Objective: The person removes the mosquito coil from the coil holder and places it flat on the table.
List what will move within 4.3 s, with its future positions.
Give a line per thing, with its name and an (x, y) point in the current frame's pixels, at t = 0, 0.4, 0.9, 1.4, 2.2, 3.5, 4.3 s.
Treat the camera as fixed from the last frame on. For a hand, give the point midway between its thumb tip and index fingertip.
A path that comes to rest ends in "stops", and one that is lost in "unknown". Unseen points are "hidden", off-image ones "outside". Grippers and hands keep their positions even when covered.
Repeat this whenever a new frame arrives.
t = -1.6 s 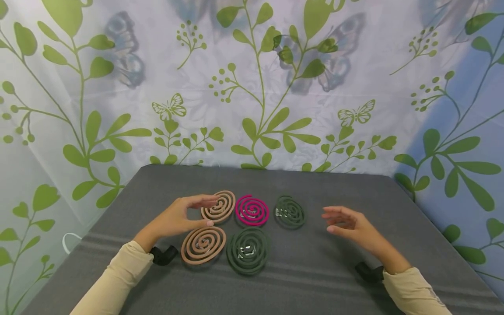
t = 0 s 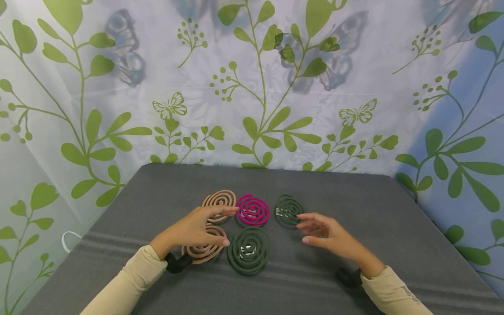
dark green mosquito coil: (248, 249) (248, 249) (248, 249) (248, 249) (248, 249) (248, 248) (251, 237)
left hand: (238, 226) (239, 230) (240, 235) (239, 239) (238, 241) (236, 242) (238, 231)
right hand: (304, 228) (297, 231) (290, 235) (279, 237) (265, 243) (266, 246) (271, 234)

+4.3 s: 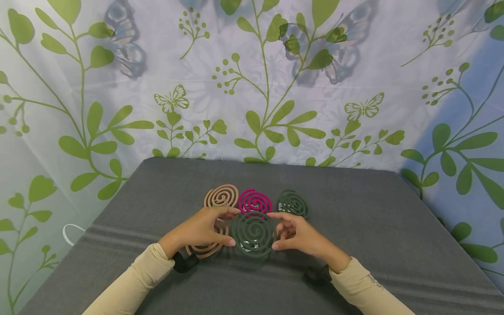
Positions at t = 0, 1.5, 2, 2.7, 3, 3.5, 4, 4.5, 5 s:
dark green mosquito coil: (254, 234) (280, 225) (290, 219) (309, 212) (316, 209) (325, 208) (331, 206) stops
left hand: (241, 227) (266, 221) (277, 217) (298, 210) (304, 209) (314, 208) (321, 206) (326, 205) (328, 206)
right hand: (273, 231) (298, 222) (309, 217) (328, 209) (334, 207) (343, 206) (348, 205) (351, 205) (352, 207)

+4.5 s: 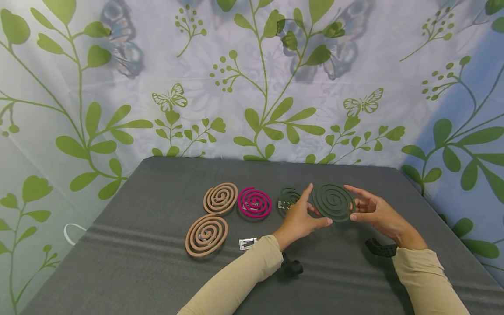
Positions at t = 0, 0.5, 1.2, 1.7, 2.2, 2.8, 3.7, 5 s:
dark green mosquito coil: (333, 202) (334, 203) (333, 205) (333, 208) (333, 209) stops
left hand: (325, 202) (327, 203) (326, 205) (325, 208) (325, 210) (327, 215) (337, 216) (337, 200)
right hand: (351, 202) (352, 204) (353, 208) (355, 211) (354, 212) (356, 211) (358, 205) (350, 198)

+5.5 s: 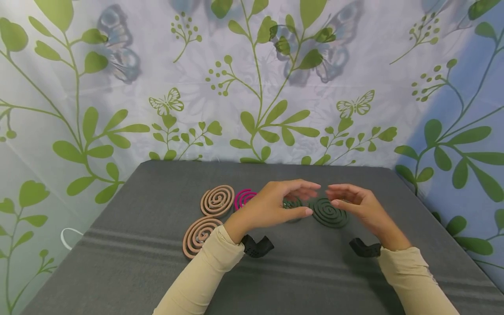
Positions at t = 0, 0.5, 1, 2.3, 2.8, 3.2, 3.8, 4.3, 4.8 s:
left hand: (320, 201) (296, 214) (268, 219) (207, 207) (196, 213) (190, 222) (191, 230) (192, 233) (193, 234)
right hand: (333, 196) (321, 200) (305, 208) (272, 224) (264, 227) (255, 228) (245, 228) (235, 230) (225, 234)

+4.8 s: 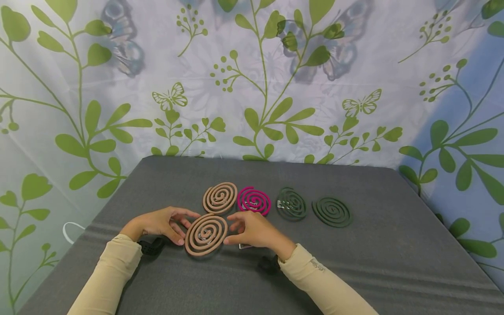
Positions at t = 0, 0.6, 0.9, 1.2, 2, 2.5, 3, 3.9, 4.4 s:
tan mosquito coil: (206, 234) (206, 235) (205, 234) (205, 233) (207, 223) (212, 219) (222, 216) (246, 216) (259, 217)
left hand: (195, 231) (196, 232) (196, 231) (195, 229) (195, 219) (200, 215) (208, 213) (232, 213) (246, 215)
right hand: (229, 232) (224, 234) (223, 232) (223, 230) (227, 222) (233, 218) (242, 214) (266, 212) (279, 213)

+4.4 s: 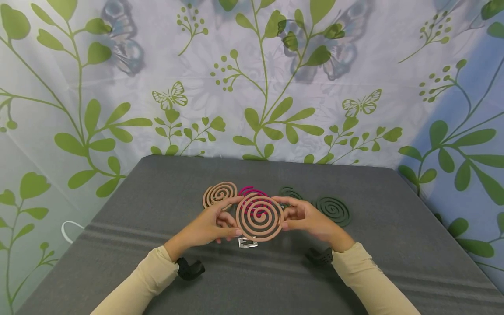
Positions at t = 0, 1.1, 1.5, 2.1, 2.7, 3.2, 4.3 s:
tan mosquito coil: (259, 216) (289, 217) (301, 217) (315, 216) (327, 212) (339, 211) (360, 214)
left hand: (246, 214) (276, 214) (288, 216) (302, 216) (315, 212) (328, 210) (349, 213)
right hand: (279, 213) (308, 211) (321, 213) (334, 212) (345, 208) (357, 208) (379, 213)

